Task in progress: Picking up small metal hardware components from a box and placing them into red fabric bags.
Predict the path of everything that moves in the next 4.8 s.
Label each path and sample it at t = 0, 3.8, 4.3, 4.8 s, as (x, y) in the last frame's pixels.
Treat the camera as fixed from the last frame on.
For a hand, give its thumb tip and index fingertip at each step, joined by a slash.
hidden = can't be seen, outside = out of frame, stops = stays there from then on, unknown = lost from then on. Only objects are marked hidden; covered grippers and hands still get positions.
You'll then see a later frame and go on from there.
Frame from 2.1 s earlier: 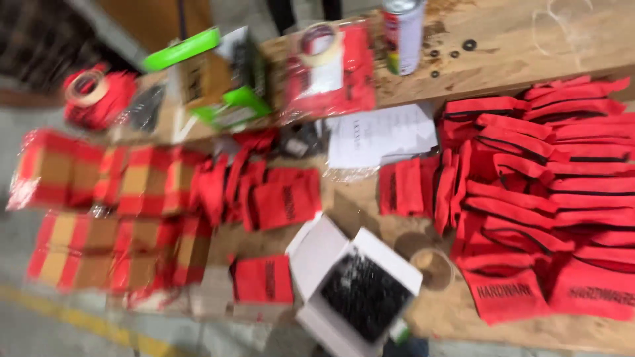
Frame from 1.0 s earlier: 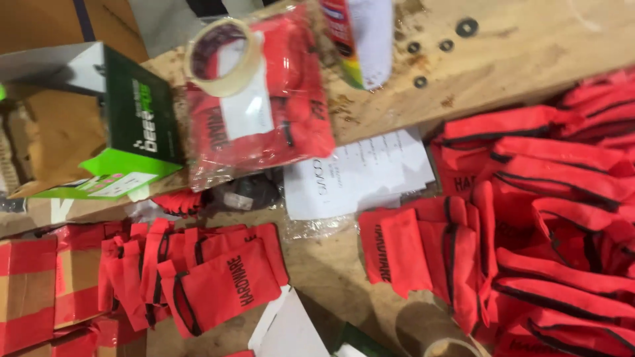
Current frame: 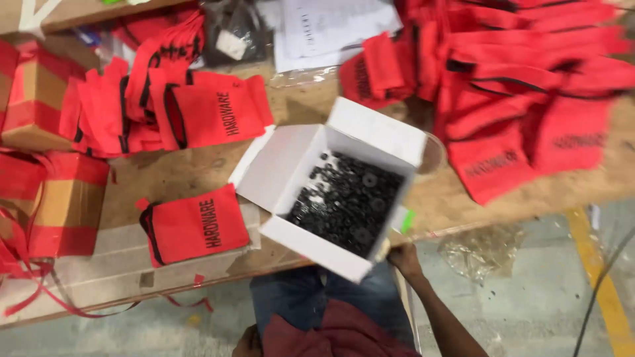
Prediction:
left hand: (256, 331)/(259, 320) (253, 146)/(252, 134) (251, 151)/(250, 152) (255, 146)/(253, 128)

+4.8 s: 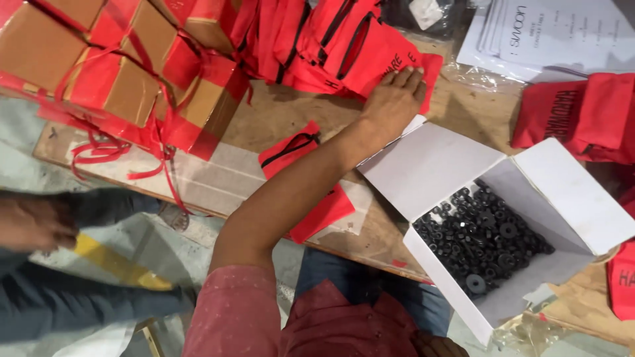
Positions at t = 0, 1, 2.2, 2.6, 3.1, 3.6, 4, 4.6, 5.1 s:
left hand: (410, 100)/(420, 80) (417, 278)/(445, 264) (425, 271)/(449, 261) (426, 272)/(449, 261) (427, 275)/(448, 266) (434, 252)/(451, 238) (448, 219)/(486, 211) (372, 214)/(392, 191) (340, 212)/(383, 185)
right hand: (423, 347)/(415, 334) (485, 212)/(474, 182) (463, 199)/(462, 183) (464, 194)/(460, 180) (472, 203)/(464, 196) (494, 203)/(497, 190) (498, 258)/(483, 232) (466, 212)/(461, 192) (458, 223)/(453, 208)

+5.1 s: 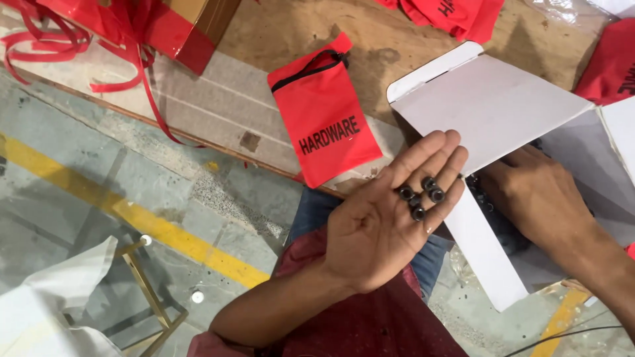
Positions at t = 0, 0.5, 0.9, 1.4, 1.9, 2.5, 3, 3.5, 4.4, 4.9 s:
handful of small black metal nuts: (421, 196) (415, 203) (419, 198) (416, 195) (418, 195) (421, 200) (434, 217) (429, 205) (431, 199) (429, 197)
left hand: (386, 167)/(442, 137) (373, 167)/(444, 144) (369, 163)/(441, 135) (362, 159)/(434, 129) (360, 159)/(437, 128) (362, 165)/(442, 133) (379, 171)/(446, 170) (370, 163)/(458, 147) (371, 161)/(459, 139) (368, 159)/(455, 138)
right hand: (490, 185)/(488, 168) (520, 188)/(525, 157) (463, 230)/(464, 189) (514, 168)/(516, 144) (510, 157)/(511, 144) (545, 183)/(547, 156) (462, 225)/(422, 191) (507, 203)/(475, 165) (461, 247)/(464, 189) (466, 236)/(466, 186)

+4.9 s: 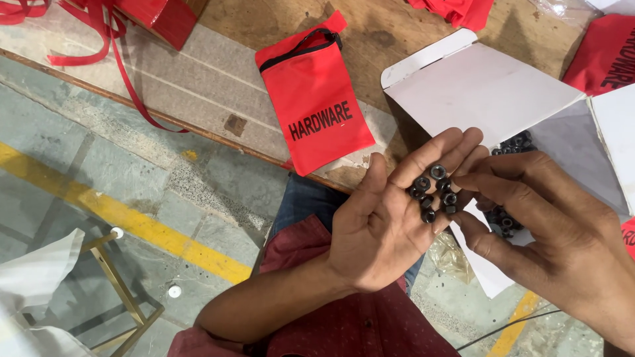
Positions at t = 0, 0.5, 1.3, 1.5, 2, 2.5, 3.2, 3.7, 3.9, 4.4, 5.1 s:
red HARDWARE zipper pouch: (314, 99) (314, 99) (314, 99) (314, 99) (314, 99) (314, 99) (297, 114) (337, 250) (329, 248) (331, 207) (297, 223)
handful of small black metal nuts: (434, 193) (432, 193) (430, 198) (423, 210) (375, 283) (373, 263) (371, 248) (392, 272) (377, 265) hidden hidden
left hand: (372, 153)/(458, 133) (369, 153)/(458, 133) (368, 162)/(455, 138) (358, 172)/(450, 146) (306, 246)/(406, 211) (361, 283)/(381, 252) (283, 75)/(303, 63) (329, 270)/(325, 252) (330, 280)/(321, 268) (358, 279)/(358, 268) (360, 280)/(380, 272)
right hand: (463, 233)/(465, 182) (461, 229)/(464, 182) (463, 233)/(468, 185) (460, 238)/(466, 194) (416, 291)/(422, 261) (380, 225)/(358, 205) (387, 233)/(361, 219) (402, 258)/(378, 240) (385, 252)/(363, 239) (378, 241)/(370, 231) (379, 218)/(369, 246)

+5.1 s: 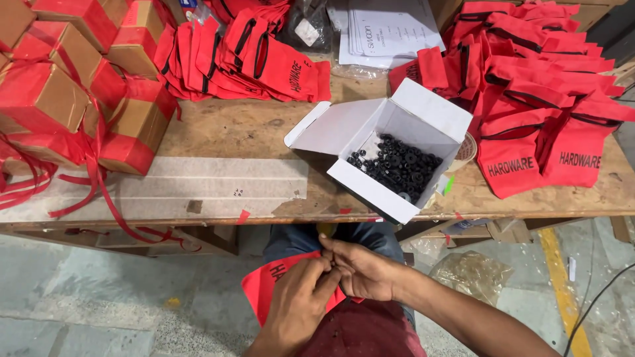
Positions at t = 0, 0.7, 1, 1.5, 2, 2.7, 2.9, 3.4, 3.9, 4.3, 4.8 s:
red HARDWARE zipper pouch: (278, 285) (329, 276) (331, 262) (343, 270) (405, 77) (320, 67) (312, 71) (306, 76) stops
left hand: (329, 284)/(337, 267) (317, 298)/(323, 276) (328, 301)/(316, 284) (309, 298)/(306, 284) (289, 242)/(260, 226) (275, 196)/(262, 174) (275, 193)/(265, 172) (293, 191)/(286, 173) (389, 183)/(393, 164) (387, 188)/(395, 174) (389, 188)/(396, 176)
right hand: (326, 237)/(328, 260) (318, 273)/(328, 288) (348, 307)/(336, 289) (379, 295)/(380, 276) (412, 30)/(416, 20) (329, 37)/(311, 25) (303, 47)/(286, 26) (375, 77)/(365, 74) (376, 163)/(365, 146) (370, 168)/(361, 159) (373, 171)/(346, 159)

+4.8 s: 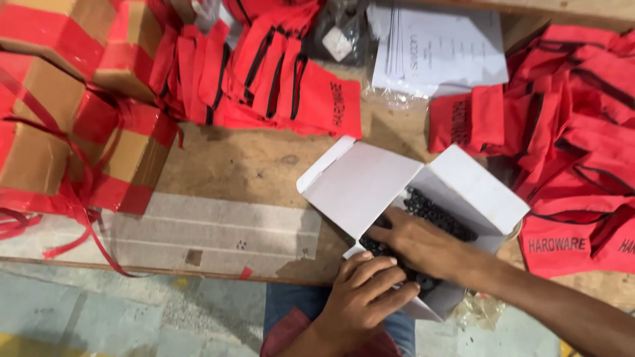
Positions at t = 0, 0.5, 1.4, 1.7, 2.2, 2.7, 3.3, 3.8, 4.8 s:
left hand: (403, 299)/(414, 287) (397, 301)/(416, 291) (391, 293)/(414, 290) (394, 294)/(414, 289) (394, 296)/(412, 289) (392, 305)/(411, 297) (398, 301)/(411, 295) (397, 297)/(418, 294) (394, 297)/(415, 292)
right hand: (389, 248)/(359, 227) (380, 239)/(381, 210) (375, 237)/(376, 206) (371, 237)/(378, 208) (371, 238)/(375, 210) (368, 241)/(377, 208) (374, 236)/(387, 203) (371, 236)/(378, 206) (389, 226)/(383, 214)

